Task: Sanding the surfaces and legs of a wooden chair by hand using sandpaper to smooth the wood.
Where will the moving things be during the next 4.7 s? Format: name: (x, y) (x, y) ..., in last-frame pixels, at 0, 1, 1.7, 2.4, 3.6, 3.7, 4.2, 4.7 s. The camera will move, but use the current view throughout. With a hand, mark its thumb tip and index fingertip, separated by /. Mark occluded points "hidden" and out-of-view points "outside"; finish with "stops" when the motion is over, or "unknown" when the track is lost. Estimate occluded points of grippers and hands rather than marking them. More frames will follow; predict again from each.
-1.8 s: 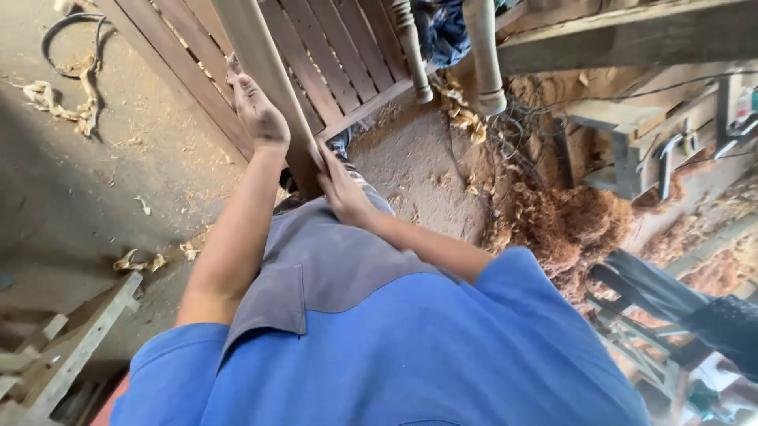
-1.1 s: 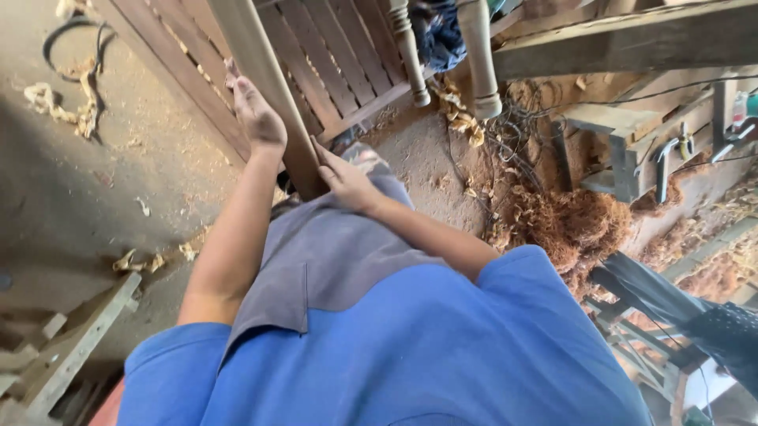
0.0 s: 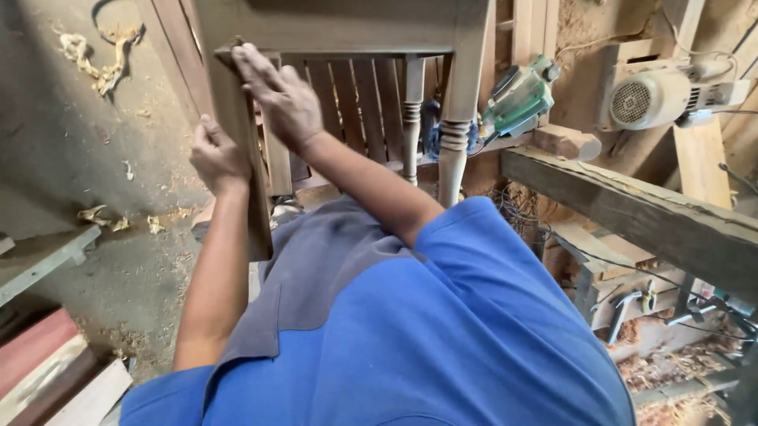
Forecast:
folded reddish-brown sandpaper: (230, 56) (295, 25) (259, 45) (258, 31) (250, 42) (248, 36) (256, 42) (259, 26)
left hand: (204, 119)/(225, 137) (197, 113)/(223, 111) (202, 112)/(226, 132) (201, 110)/(225, 135) (205, 109)/(225, 122) stops
right hand: (249, 86)/(238, 51) (293, 29)/(302, 20) (243, 65)/(265, 31) (264, 26)/(260, 18) (258, 52)/(237, 9) (262, 68)/(233, 3) (259, 58)/(251, 28) (270, 32)/(264, 15)

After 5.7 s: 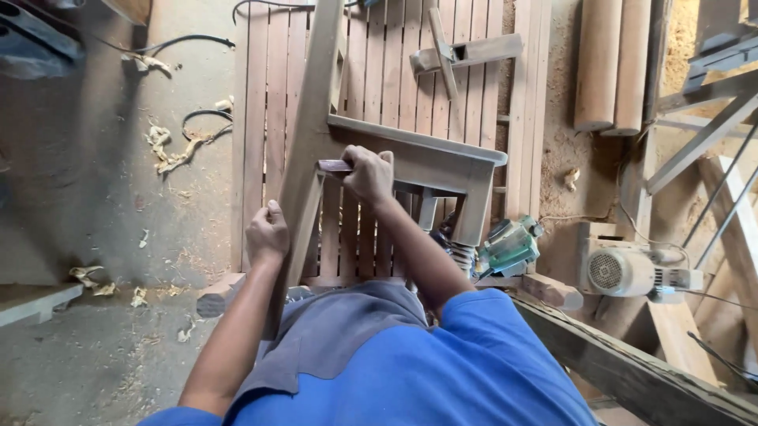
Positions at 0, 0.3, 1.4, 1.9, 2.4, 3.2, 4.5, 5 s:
folded reddish-brown sandpaper: (334, 167) (336, 161) (335, 157) (403, 167) (393, 175) (389, 175) (506, 193) (479, 232)
right hand: (347, 169)/(347, 163) (347, 166)/(346, 159) (343, 167)/(346, 151) (405, 179)/(411, 165) (402, 185)/(402, 169) (393, 180)/(404, 172) (498, 195)/(512, 207) (467, 227)/(485, 236)

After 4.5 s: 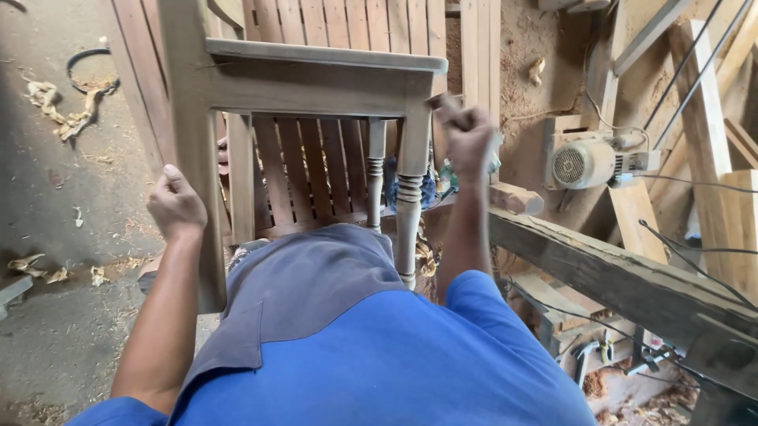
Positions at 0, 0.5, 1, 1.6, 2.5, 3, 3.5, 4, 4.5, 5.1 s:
folded reddish-brown sandpaper: (445, 109) (421, 159) (409, 176) (409, 173) (337, 193) (221, 107) (231, 144) (224, 208) (209, 203) (209, 142)
left hand: (166, 168)/(188, 190) (164, 165)/(186, 191) (211, 125)/(171, 117) (238, 328)/(217, 301) (196, 216)/(206, 209) (139, 280)/(147, 272) (44, 261)/(52, 258) (101, 258)/(107, 254) (189, 216)/(195, 203) (180, 220)/(181, 204)
right hand: (437, 113)/(454, 125) (407, 156)/(428, 162) (406, 174)/(423, 182) (406, 169)/(425, 180) (338, 196)/(353, 205) (190, 99)/(234, 90) (199, 147)/(261, 139) (201, 213)/(244, 193) (185, 204)/(208, 191) (218, 142)/(201, 142)

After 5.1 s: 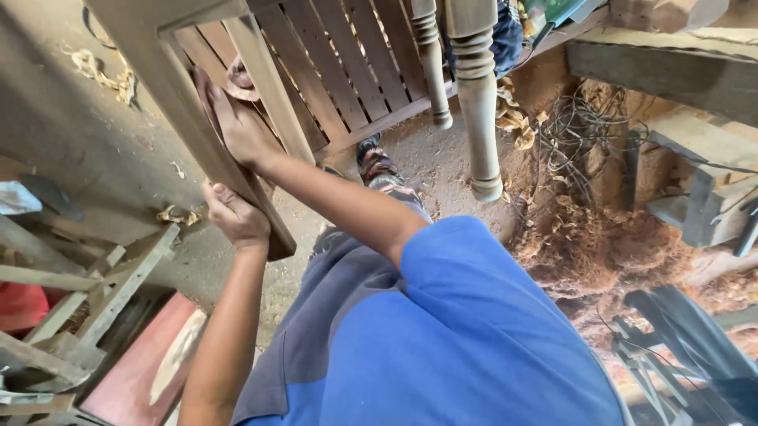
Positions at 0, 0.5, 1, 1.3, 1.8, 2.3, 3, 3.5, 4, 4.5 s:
folded reddish-brown sandpaper: (204, 89) (195, 55) (199, 51) (210, 58) (301, 187) (400, 1) outside outside outside (180, 7)
left hand: (216, 188)/(214, 168) (223, 189)/(237, 190) (226, 190)/(237, 183) (230, 192)/(239, 181) (221, 185)/(228, 171) (227, 173)/(220, 155) (212, 172)/(244, 180) (212, 170)/(247, 181) (206, 169)/(244, 173) (206, 171)/(241, 174)
right hand: (208, 88)/(200, 89) (205, 57)/(185, 53) (200, 35)/(192, 47) (209, 47)/(195, 53) (292, 197)/(299, 183) (393, 22)/outside outside (251, 5)/outside (207, 7)/outside (186, 18)/outside

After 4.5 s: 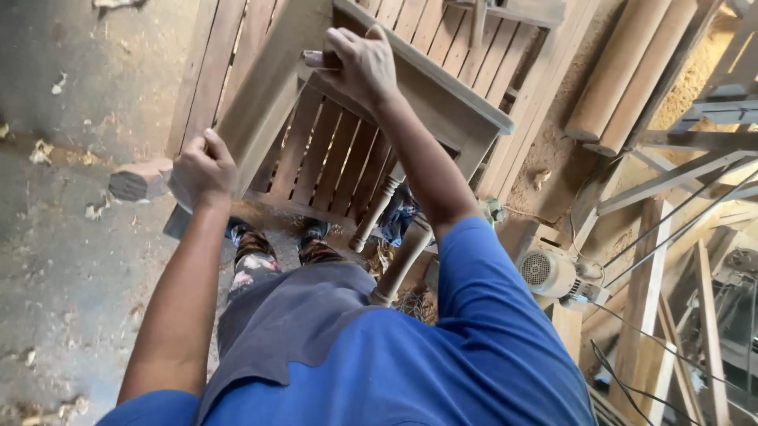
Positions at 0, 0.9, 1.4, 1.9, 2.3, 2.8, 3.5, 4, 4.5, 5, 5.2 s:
folded reddish-brown sandpaper: (320, 59) (349, 67) (316, 42) (310, 35) (314, 47) (301, 24) (315, 90) (307, 71) (364, 86) (435, 169) (463, 164)
left hand: (207, 129)/(220, 155) (215, 133)/(227, 157) (213, 133)/(226, 155) (211, 134)/(226, 159) (211, 134)/(223, 158) (210, 134)/(221, 158) (203, 137)/(217, 159) (205, 138)/(215, 154) (210, 140)/(215, 153) (241, 100)/(233, 92) (246, 91)/(240, 96)
right hand: (314, 64)/(332, 52) (332, 75)/(353, 67) (303, 51)/(327, 47) (296, 42)/(319, 38) (302, 49)/(323, 43) (289, 16)/(309, 13) (313, 94)/(319, 100) (294, 67)/(308, 65) (353, 78)/(362, 99) (436, 161)/(433, 178) (470, 163)/(464, 179)

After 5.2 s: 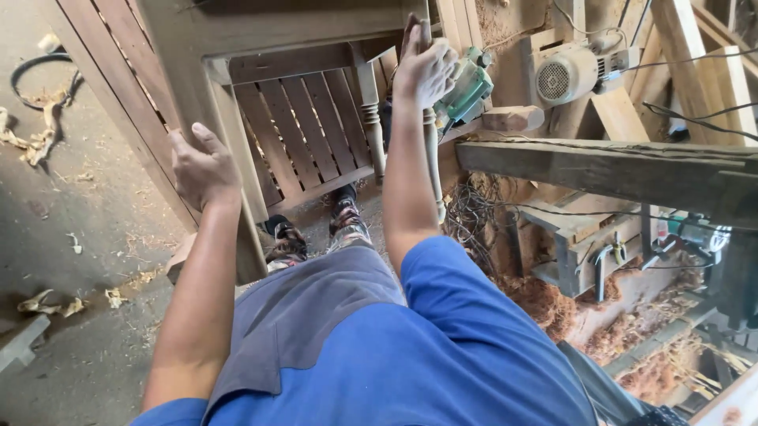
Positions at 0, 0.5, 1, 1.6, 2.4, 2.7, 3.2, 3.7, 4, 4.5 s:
folded reddish-brown sandpaper: (416, 33) (406, 80) (452, 116) (425, 77) (406, 89) (426, 82) (437, 100) (422, 103) (417, 101) (406, 44)
left hand: (190, 127)/(191, 136) (187, 129)/(191, 143) (261, 132)/(251, 118) (409, 87)/(414, 77) (386, 80)/(386, 101) (399, 76)/(406, 91) (431, 114)/(426, 95) (419, 107)/(406, 111) (413, 102)/(410, 104) unknown
right hand: (421, 26)/(426, 47) (401, 79)/(429, 51) (456, 106)/(463, 97) (424, 86)/(440, 53) (410, 82)/(421, 58) (422, 76)/(431, 77) (437, 92)/(440, 88) (431, 83)/(432, 81) (421, 83)/(426, 86) (411, 29)/(414, 36)

